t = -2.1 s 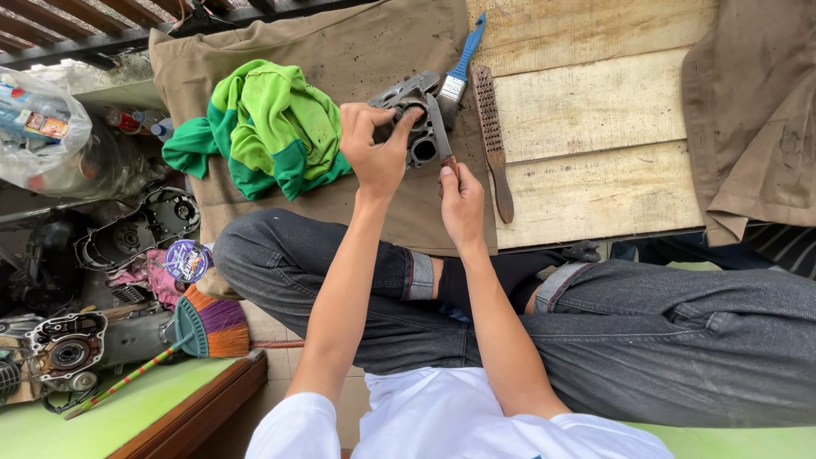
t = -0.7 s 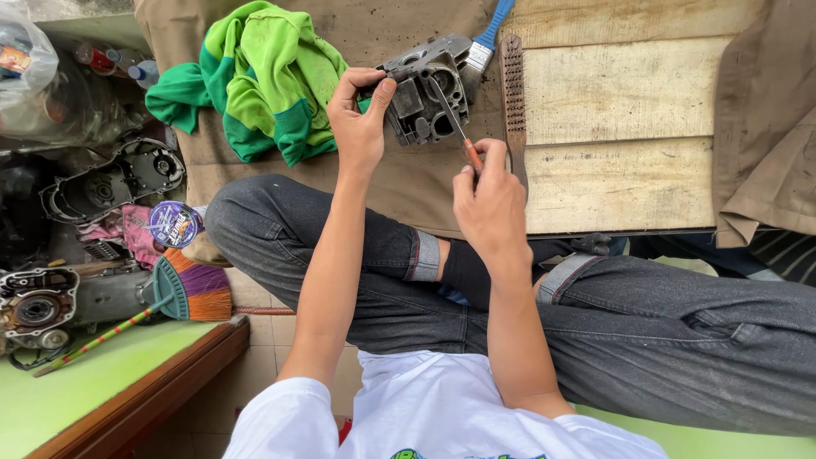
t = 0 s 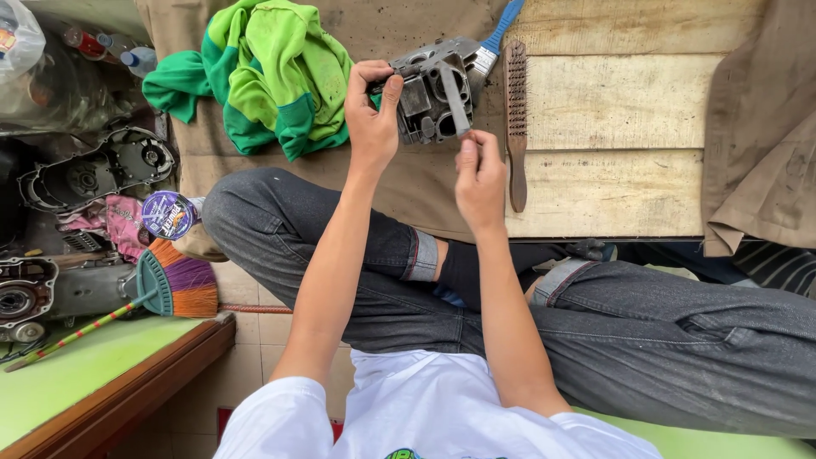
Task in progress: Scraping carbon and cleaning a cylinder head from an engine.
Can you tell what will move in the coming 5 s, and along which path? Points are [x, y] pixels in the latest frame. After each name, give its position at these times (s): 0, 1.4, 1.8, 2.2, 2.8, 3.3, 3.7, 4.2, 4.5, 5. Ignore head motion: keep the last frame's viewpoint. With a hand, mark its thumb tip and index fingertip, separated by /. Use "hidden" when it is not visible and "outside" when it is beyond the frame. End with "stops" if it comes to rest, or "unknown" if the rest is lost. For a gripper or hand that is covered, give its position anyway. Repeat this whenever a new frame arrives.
grey metal cylinder head: [431, 93] [431, 90] [440, 90] [449, 85] [445, 84] [448, 85] [449, 83] [445, 82] [442, 82] [449, 82]
wooden-handled scraping knife: [459, 115] [452, 104] [477, 108] [517, 98] [515, 100] [486, 105] [475, 105] [489, 104] [503, 102] [504, 103]
left hand: [400, 77]/[390, 75] [401, 74]/[389, 74] [421, 81]/[416, 66] [438, 85]/[443, 60] [437, 83]/[432, 69] [441, 85]/[445, 71] [447, 86]/[446, 70] [442, 82]/[441, 66] [435, 78]/[438, 61] [443, 79]/[439, 52]
right hand: [466, 142]/[461, 142] [455, 134]/[445, 146] [477, 139]/[463, 156] [513, 134]/[493, 150] [514, 134]/[491, 149] [489, 134]/[472, 148] [482, 135]/[465, 148] [479, 138]/[470, 145] [494, 140]/[484, 136] [491, 141]/[488, 133]

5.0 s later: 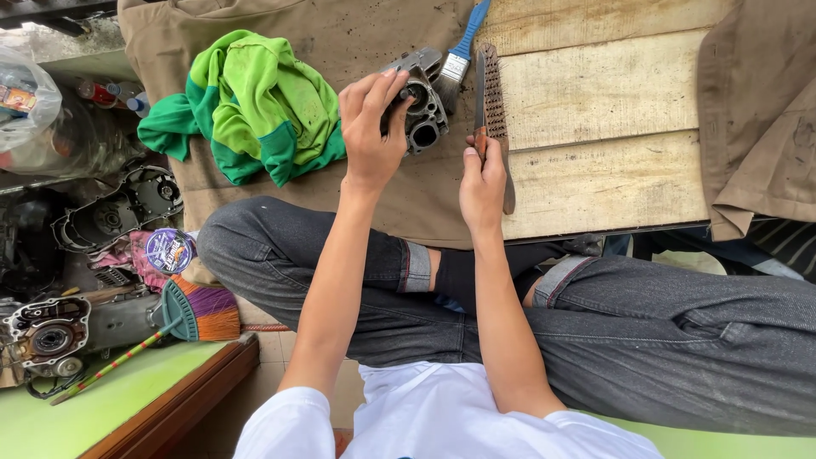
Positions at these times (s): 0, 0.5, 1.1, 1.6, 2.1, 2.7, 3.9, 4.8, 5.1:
wooden-handled scraping knife: [481, 108] [485, 107] [445, 158] [447, 171] [453, 162] [454, 159] [454, 162] [461, 165] [466, 170]
left hand: [407, 97]/[395, 73] [407, 99]/[395, 72] [396, 109]/[380, 60] [416, 115]/[373, 55] [396, 101]/[385, 56] [402, 98]/[376, 59] [407, 103]/[392, 67] [408, 102]/[392, 68] [401, 112]/[369, 56]
right hand: [471, 149]/[468, 141] [476, 146]/[471, 141] [440, 190]/[429, 198] [439, 207]/[436, 198] [469, 200]/[470, 176] [472, 192]/[471, 162] [466, 208]/[454, 178] [474, 211]/[460, 186] [472, 213]/[463, 190]

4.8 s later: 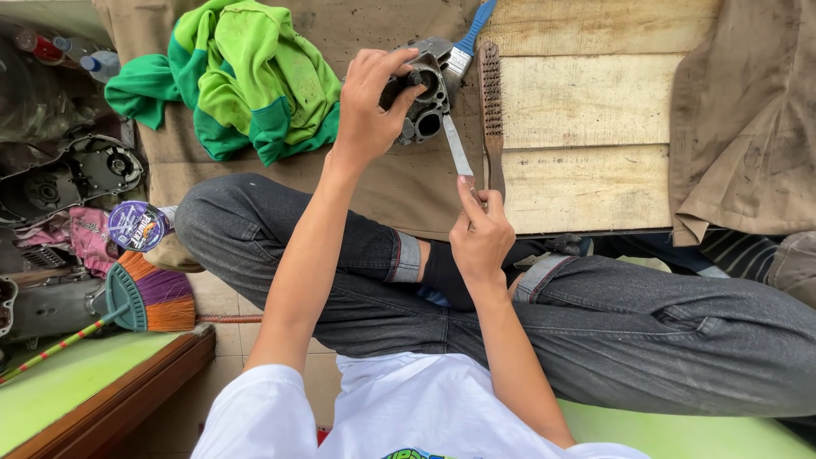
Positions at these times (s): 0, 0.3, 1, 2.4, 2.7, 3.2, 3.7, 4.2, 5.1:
wooden-handled scraping knife: [460, 158] [464, 163] [307, 132] [495, 126] [486, 127] [477, 141] [478, 149] [370, 163] [481, 157]
left hand: [421, 90]/[414, 53] [417, 97]/[398, 37] [198, 74]/[198, 75] [409, 96]/[367, 35] [405, 91]/[366, 37] [405, 94]/[364, 41] [404, 93]/[363, 39] [158, 53]/[162, 18] [404, 104]/[364, 49]
right hand: [468, 204]/[459, 177] [465, 206]/[461, 182] [326, 153]/[324, 135] [513, 138]/[506, 121] [511, 147]/[493, 130] [499, 190]/[482, 152] [486, 191]/[481, 165] [386, 207]/[386, 176] [494, 193]/[498, 171]

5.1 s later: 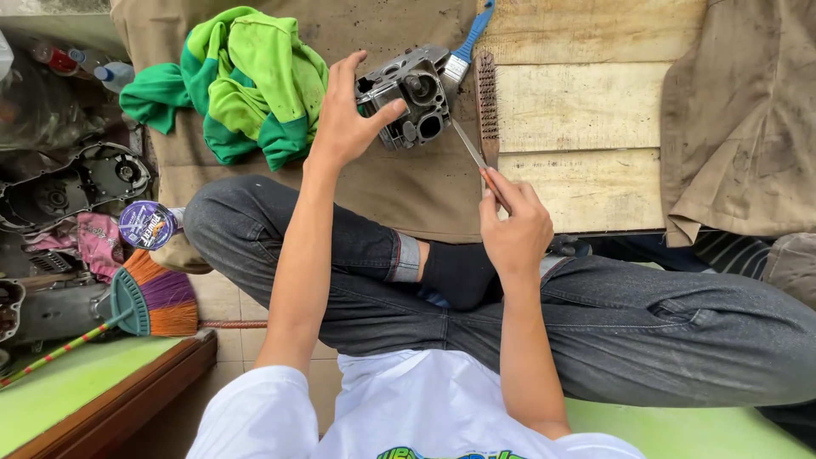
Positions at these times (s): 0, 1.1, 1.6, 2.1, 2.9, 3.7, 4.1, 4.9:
wooden-handled scraping knife: [476, 157] [472, 139] [469, 152] [465, 149] [465, 146] [467, 142] [462, 147] [456, 138]
left hand: [400, 106]/[361, 53] [403, 105]/[361, 56] [404, 108]/[361, 54] [402, 105]/[360, 55] [402, 105]/[360, 55] [401, 106]/[363, 56] [404, 107]/[366, 55] [398, 94]/[402, 56]
right hand: [489, 191]/[492, 170] [488, 166]/[477, 147] [487, 198]/[477, 170] [469, 188]/[477, 161] [465, 184]/[470, 161] [470, 178]/[472, 159] [463, 182]/[471, 160] [449, 180]/[456, 152]

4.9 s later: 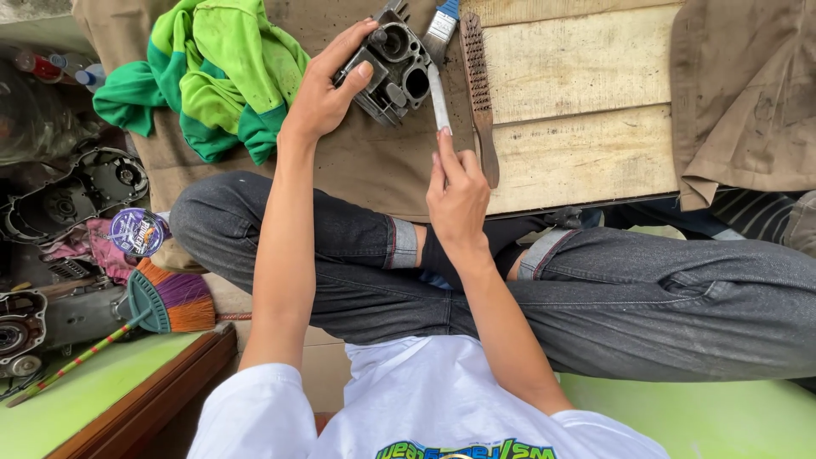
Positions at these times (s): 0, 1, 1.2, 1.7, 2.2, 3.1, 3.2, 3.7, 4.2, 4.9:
grey metal cylinder head: [386, 64] [387, 80] stops
wooden-handled scraping knife: [441, 112] [459, 125] [455, 119] [447, 125] [448, 127] [446, 120] [444, 123] [445, 120] [456, 126] [465, 103]
left hand: [371, 69]/[372, 26] [371, 89]/[379, 42] [372, 86]/[379, 39] [370, 81]/[377, 35] stops
right hand: [438, 158]/[442, 127] [478, 141]/[474, 125] [475, 143]/[468, 126] [457, 170]/[453, 143] [452, 165]/[456, 137] [453, 167]/[450, 138] [447, 167]/[448, 140] [434, 160]/[448, 133] [479, 151]/[474, 131] [495, 116]/[480, 103]

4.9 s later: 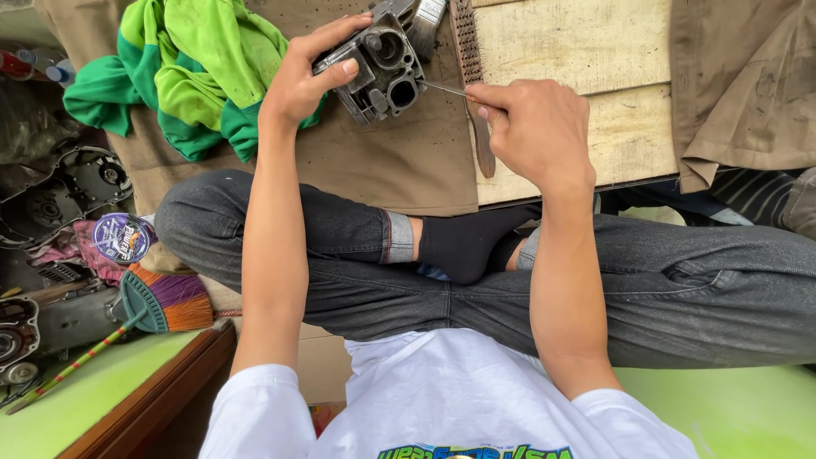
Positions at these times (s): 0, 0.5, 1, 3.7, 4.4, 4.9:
grey metal cylinder head: [374, 66] [370, 66] [369, 69] [354, 76] [364, 84] [364, 84]
wooden-handled scraping knife: [456, 92] [450, 74] [448, 77] hidden [268, 126] [420, 172]
two-tone green cloth: [194, 74] [194, 74] [194, 74] [194, 74] [181, 112] [209, 84]
left hand: [354, 70]/[364, 21] [347, 71]/[365, 25] [345, 74]/[364, 27] [332, 78]/[345, 34] [166, 77]/[144, 78] [177, 73]/[139, 86]
right hand: [488, 105]/[472, 91] [492, 62]/[467, 61] [490, 74]/[464, 71] unknown

